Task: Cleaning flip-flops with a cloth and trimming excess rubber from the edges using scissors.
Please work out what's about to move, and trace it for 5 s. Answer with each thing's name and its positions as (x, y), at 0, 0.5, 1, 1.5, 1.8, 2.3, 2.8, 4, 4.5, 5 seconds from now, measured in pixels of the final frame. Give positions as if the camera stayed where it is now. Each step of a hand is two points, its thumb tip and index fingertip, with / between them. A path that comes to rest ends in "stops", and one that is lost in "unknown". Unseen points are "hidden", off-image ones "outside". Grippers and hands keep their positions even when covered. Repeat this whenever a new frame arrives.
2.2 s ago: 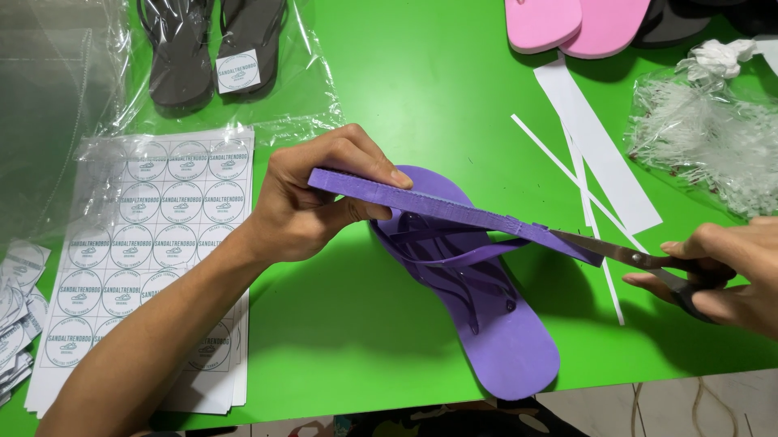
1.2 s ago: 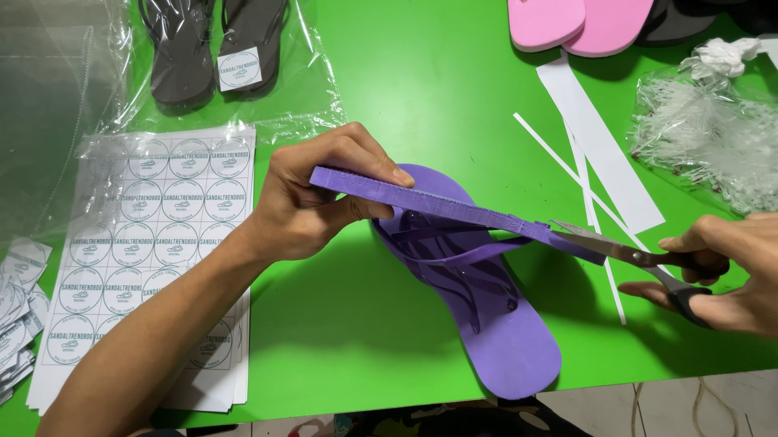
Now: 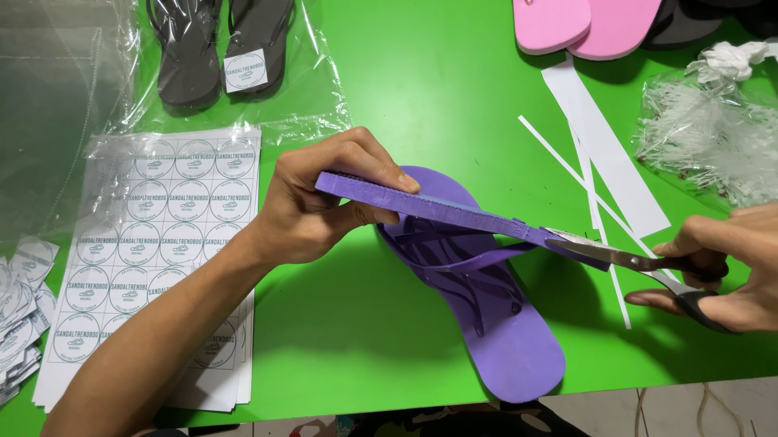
black-handled scissors: (637, 261) (632, 258) (641, 258) (599, 210) (552, 212) (620, 178) (631, 256) (638, 244) (634, 209) (535, 207)
right hand: (641, 318)/(671, 265) (655, 299)/(671, 253) (641, 313)/(677, 257) (567, 241)/(592, 194) (559, 240)/(559, 190) (590, 225)/(610, 176) (635, 294)/(648, 253) (641, 284)/(659, 238) (610, 257)/(629, 203) (552, 238)/(542, 195)

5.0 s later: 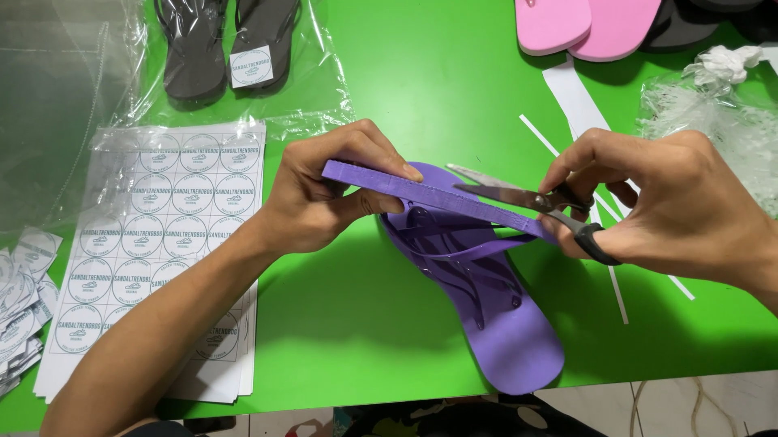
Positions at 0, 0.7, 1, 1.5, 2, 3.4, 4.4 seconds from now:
purple flip-flop: (462, 206) (461, 182) (427, 164) (411, 178) (468, 105) (366, 153) (372, 152)
black-handled scissors: (541, 202) (667, 170) (611, 164) (522, 189) (667, 110) (590, 173) (577, 172)
left hand: (404, 205)/(405, 175) (405, 196)/(404, 161) (473, 263)/(471, 264) (472, 300)/(473, 277) (408, 169)/(290, 61) (416, 200)/(403, 164) (417, 201)/(407, 165)
right hand: (558, 232)/(548, 190) (596, 223)/(631, 202) (553, 253)/(570, 192) (489, 258)/(505, 207) (602, 177)/(651, 127) (577, 220)/(621, 163) (574, 194)/(610, 155)

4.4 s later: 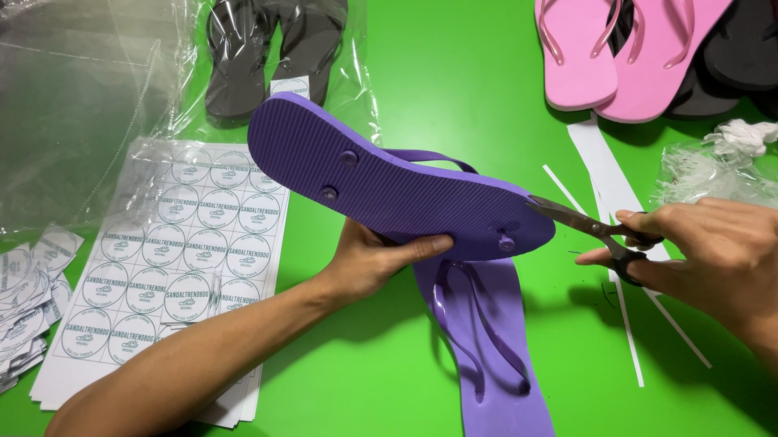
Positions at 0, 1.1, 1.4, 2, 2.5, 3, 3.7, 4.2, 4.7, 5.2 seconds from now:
left hand: (444, 244)/(435, 206) (447, 248)/(439, 206) (448, 251)/(444, 208) (449, 254)/(448, 213) (448, 253)/(446, 211) (447, 249)/(441, 210) (449, 253)/(445, 210) (449, 254)/(445, 210) stops
right hand: (596, 251)/(635, 218) (587, 259)/(633, 227) (592, 272)/(644, 225) (591, 258)/(637, 224) (593, 262)/(647, 226) (605, 248)/(639, 227) (583, 259)/(641, 229) (600, 254)/(642, 228) (586, 262)/(641, 230) (600, 251)/(638, 228)

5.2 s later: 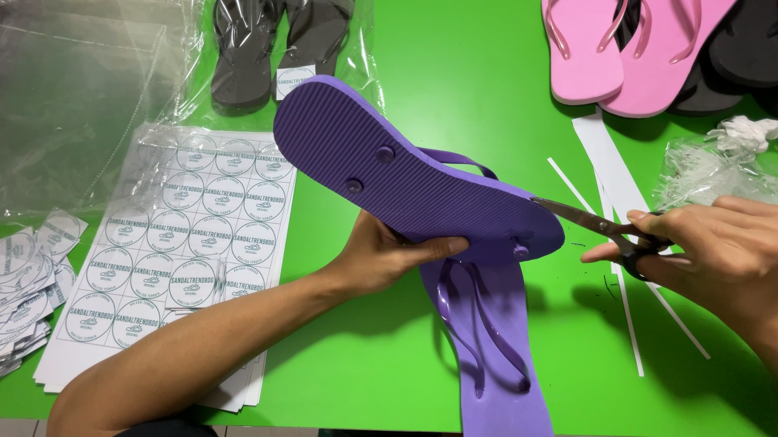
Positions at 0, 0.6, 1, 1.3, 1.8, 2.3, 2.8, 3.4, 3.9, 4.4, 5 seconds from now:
right hand: (604, 243)/(643, 220) (602, 248)/(642, 225) (610, 248)/(646, 224) (604, 256)/(647, 223) (610, 253)/(650, 224) (590, 260)/(646, 224) (601, 256)/(646, 222) (590, 257)/(646, 224) (596, 259)/(652, 224) (595, 258)/(647, 222) (584, 259)/(642, 224)

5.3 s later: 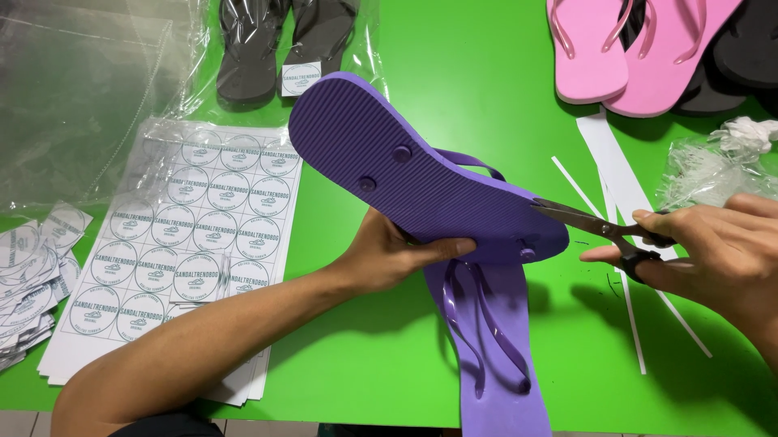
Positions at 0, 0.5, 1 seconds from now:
right hand: (609, 252)/(650, 218) (591, 255)/(654, 222) (595, 249)/(650, 222)

